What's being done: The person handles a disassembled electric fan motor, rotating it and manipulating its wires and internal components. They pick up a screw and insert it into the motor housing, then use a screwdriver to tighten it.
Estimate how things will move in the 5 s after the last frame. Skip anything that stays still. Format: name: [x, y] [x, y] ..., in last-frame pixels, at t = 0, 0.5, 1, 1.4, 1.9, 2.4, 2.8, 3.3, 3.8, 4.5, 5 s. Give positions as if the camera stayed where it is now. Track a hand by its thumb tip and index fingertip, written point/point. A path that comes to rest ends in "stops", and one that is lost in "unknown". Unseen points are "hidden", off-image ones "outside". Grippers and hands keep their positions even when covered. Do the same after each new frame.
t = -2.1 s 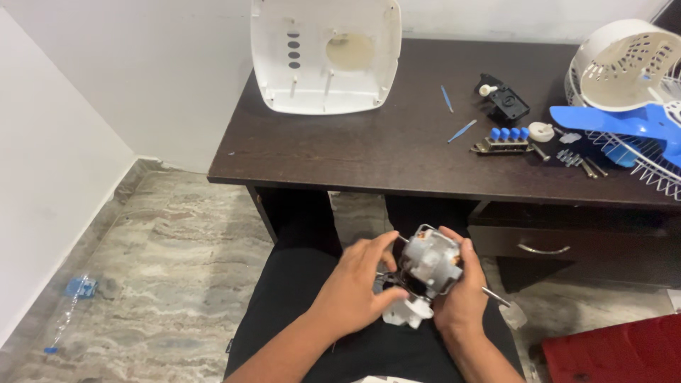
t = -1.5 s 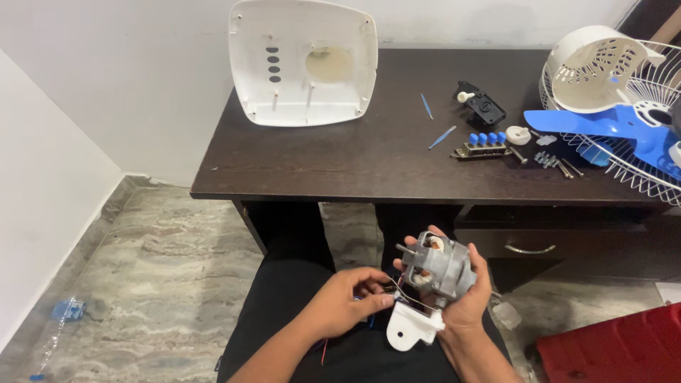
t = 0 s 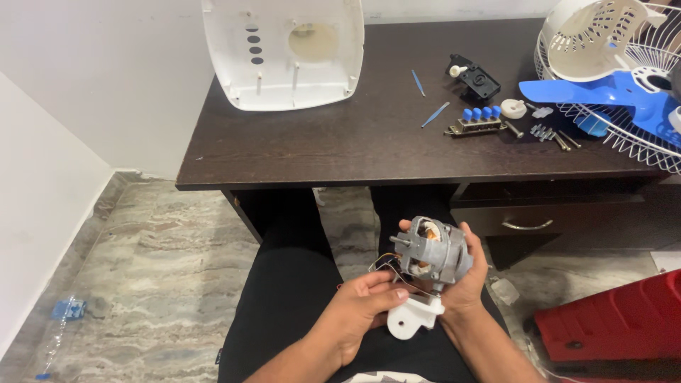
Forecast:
gray fan motor with white bracket and wires: [435, 252] [436, 247] [416, 266] [408, 269] [409, 270] [407, 269] [405, 271] [407, 274] [398, 290] [427, 293] [439, 294]
left hand: [403, 290]/[404, 278] [394, 286]/[391, 281] [404, 287]/[373, 237] [402, 287]/[386, 242] [406, 291]/[390, 257] [405, 285]/[385, 258] [403, 289]/[386, 257] [423, 324]/[375, 244] [406, 340]/[385, 258] [426, 339]/[417, 259] [426, 337]/[419, 248]
right hand: [466, 225]/[417, 219] [466, 224]/[427, 218] [439, 229]/[397, 232] [431, 228]/[394, 237] [434, 229]/[392, 237] [427, 235]/[401, 238] [426, 236]/[402, 239] [428, 235]/[399, 241] [402, 244]/[379, 260] [478, 307]/[431, 314] [423, 322]/[436, 264]

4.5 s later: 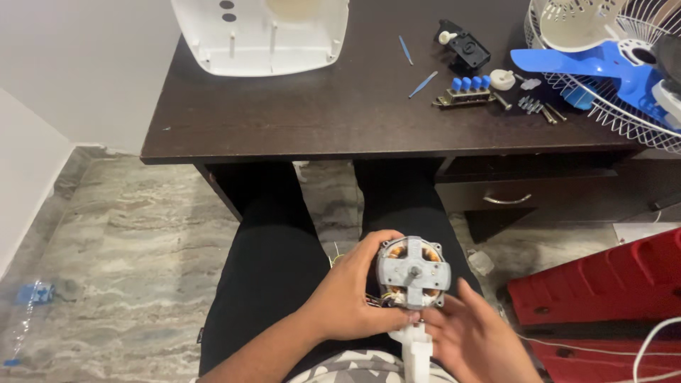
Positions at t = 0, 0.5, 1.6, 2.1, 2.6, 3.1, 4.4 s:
gray fan motor with white bracket and wires: [413, 273] [425, 274] [429, 272] [426, 275] [415, 273] [410, 271] [357, 265]
left hand: [412, 320]/[402, 239] [411, 317]/[404, 227] [390, 298]/[395, 260] [388, 291]/[385, 283] [345, 268]/[359, 247] [387, 268]/[396, 240] [344, 268]/[357, 236]
right hand: [461, 284]/[415, 292] [408, 302]/[422, 243] [415, 304]/[438, 240] [411, 312]/[432, 244] [403, 299]/[423, 238] [395, 299]/[419, 236] [373, 293]/[379, 230]

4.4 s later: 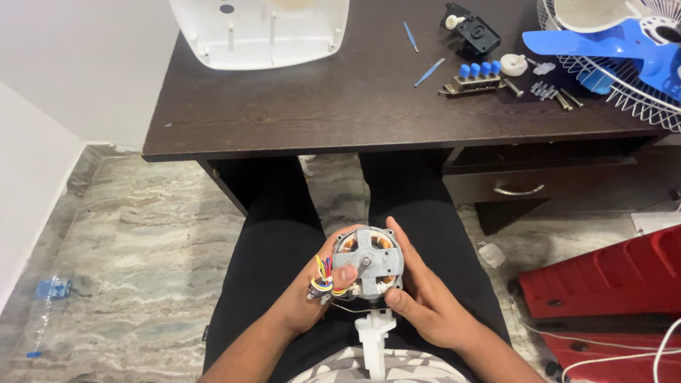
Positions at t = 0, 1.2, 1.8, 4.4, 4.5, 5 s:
gray fan motor with white bracket and wires: [367, 264] [388, 254] [396, 244] [338, 249] stops
left hand: [354, 267]/[367, 232] [361, 276]/[360, 222] [306, 266]/[299, 249] [309, 243]/[342, 229] [310, 241]/[342, 229] [315, 240]/[344, 226]
right hand: [384, 293]/[391, 226] [418, 246]/[384, 240] [426, 237]/[397, 231] unknown

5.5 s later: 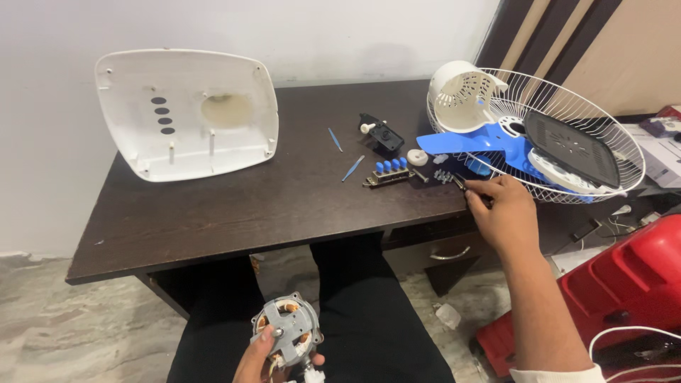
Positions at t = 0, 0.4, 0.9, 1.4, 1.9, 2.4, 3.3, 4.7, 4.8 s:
gray fan motor with white bracket and wires: [288, 329] [289, 326] [290, 326] [282, 321] [276, 317] [294, 319] [304, 342] [270, 315] [269, 315]
long thin metal screw: [461, 183] [461, 184] [470, 185] [490, 188] [304, 296] [314, 297] [326, 302] stops
left hand: [264, 330]/[288, 313] [267, 325]/[293, 314] [267, 326]/[294, 314] [266, 325]/[291, 308] [267, 325]/[278, 303] [303, 340]/[286, 297] [333, 364]/[281, 320] [262, 317]/[275, 299] [258, 313]/[278, 298]
right hand: [469, 195]/[469, 184] [467, 192]/[470, 187] [474, 195]/[480, 193] [497, 198]/[498, 202] [317, 306]/[319, 294] [331, 307]/[328, 294] [338, 303]/[344, 299] stops

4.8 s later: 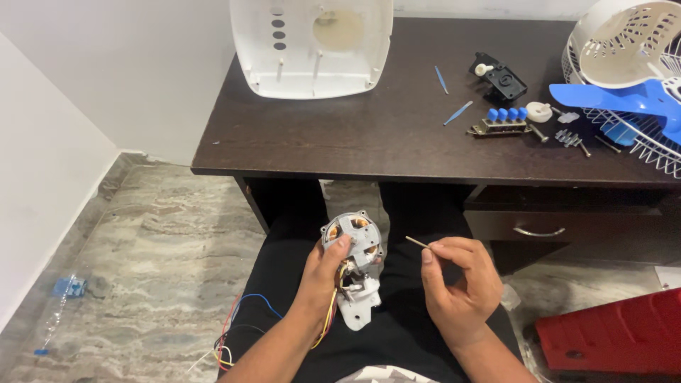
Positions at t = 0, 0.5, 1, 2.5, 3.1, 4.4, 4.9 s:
gray fan motor with white bracket and wires: [352, 243] [327, 236] [321, 235] [308, 230] [303, 241] [364, 256] [373, 259]
long thin metal screw: [416, 243] [393, 256] hidden [395, 301] [374, 342] [414, 238] [409, 245]
left hand: [344, 237]/[361, 230] [295, 230]/[341, 226] [284, 228]/[335, 218] [275, 225]/[324, 231] [267, 239]/[340, 241] [357, 250]/[364, 245] [382, 267]/[361, 251]
right hand: [427, 248]/[436, 247] [408, 254]/[405, 249] [363, 307]/[346, 311] [408, 287]/[382, 280] [385, 327]/[349, 328] [426, 247]/[427, 238] [418, 251]/[426, 245]

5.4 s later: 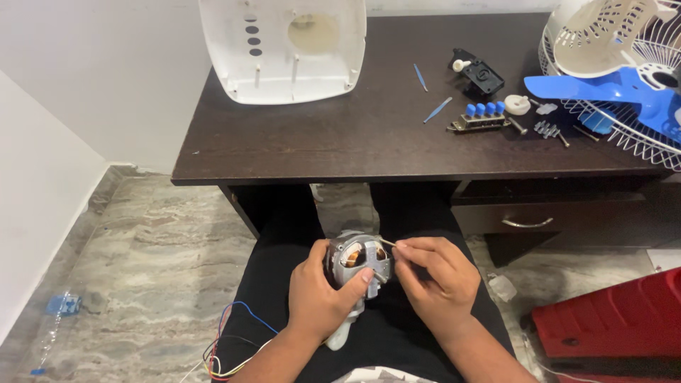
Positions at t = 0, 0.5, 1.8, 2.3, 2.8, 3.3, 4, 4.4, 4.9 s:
gray fan motor with white bracket and wires: [359, 264] [358, 265] [362, 271] [367, 264] [366, 263] [368, 269] [364, 263] [374, 269] [376, 275]
long thin metal screw: [387, 243] [387, 244] [391, 253] [394, 254] [393, 257] hidden hidden hidden hidden
left hand: [371, 273]/[344, 253] [377, 278]/[346, 252] [382, 289]/[345, 247] [346, 262]/[326, 236] [365, 273]/[338, 239] [376, 294]/[342, 241] [374, 290]/[336, 238] [383, 297]/[349, 240] [381, 308]/[354, 240]
right hand: [396, 254]/[401, 247] [392, 251]/[402, 247] [399, 258]/[401, 251] [399, 258]/[403, 259] [403, 246]/[395, 259] [401, 267]/[400, 258] [395, 252]/[401, 257] [404, 244]/[408, 264] [404, 287]/[384, 237]

